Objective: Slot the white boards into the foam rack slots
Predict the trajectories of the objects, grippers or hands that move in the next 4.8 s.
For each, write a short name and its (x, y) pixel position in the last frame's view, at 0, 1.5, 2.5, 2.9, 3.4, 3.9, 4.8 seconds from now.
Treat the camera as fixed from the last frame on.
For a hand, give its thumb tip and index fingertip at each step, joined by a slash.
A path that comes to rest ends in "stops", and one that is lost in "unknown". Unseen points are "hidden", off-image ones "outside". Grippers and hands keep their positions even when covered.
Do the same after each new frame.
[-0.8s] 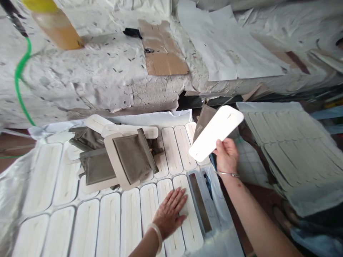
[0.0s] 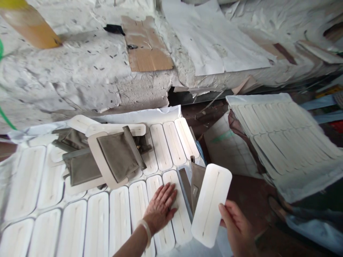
white board with olive fabric pocket: (211, 204) (197, 197) (193, 195) (193, 195) (192, 199) (200, 211) (200, 211)
white board with olive fabric pocket: (116, 155) (116, 155) (116, 155) (116, 155) (116, 155) (113, 155) (185, 169)
left hand: (176, 208)/(177, 191) (184, 199)/(182, 186) (186, 198)/(186, 180) (189, 206)/(191, 184) (192, 211)/(191, 186) (186, 203)/(187, 186) (192, 208)/(189, 188)
right hand: (221, 206)/(219, 204) (200, 188)/(200, 192) (197, 188)/(200, 192) (195, 188)/(196, 190) (188, 184)/(190, 189) (129, 152)/(137, 147) (195, 186)/(192, 179)

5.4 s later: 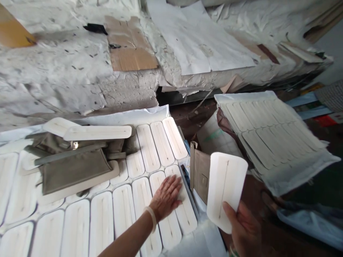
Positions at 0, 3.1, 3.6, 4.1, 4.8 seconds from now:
white board with olive fabric pocket: (221, 187) (191, 179) (191, 179) hidden hidden
pile of olive pockets with white boards: (78, 158) (78, 158) (78, 158) (71, 160) (35, 191)
left hand: (183, 203)/(182, 185) (189, 192)/(188, 174) (98, 179)/(72, 166) (42, 177)/(30, 181) (13, 197)/(11, 200)

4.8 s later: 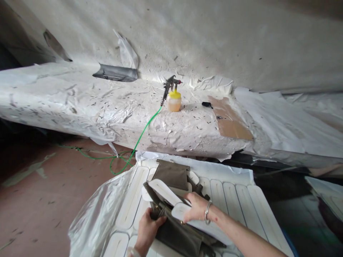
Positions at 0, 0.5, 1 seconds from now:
pile of olive pockets with white boards: (180, 221) (173, 187) (178, 190)
left hand: (164, 216)/(157, 215) (160, 184)/(153, 186) (161, 185)/(154, 185)

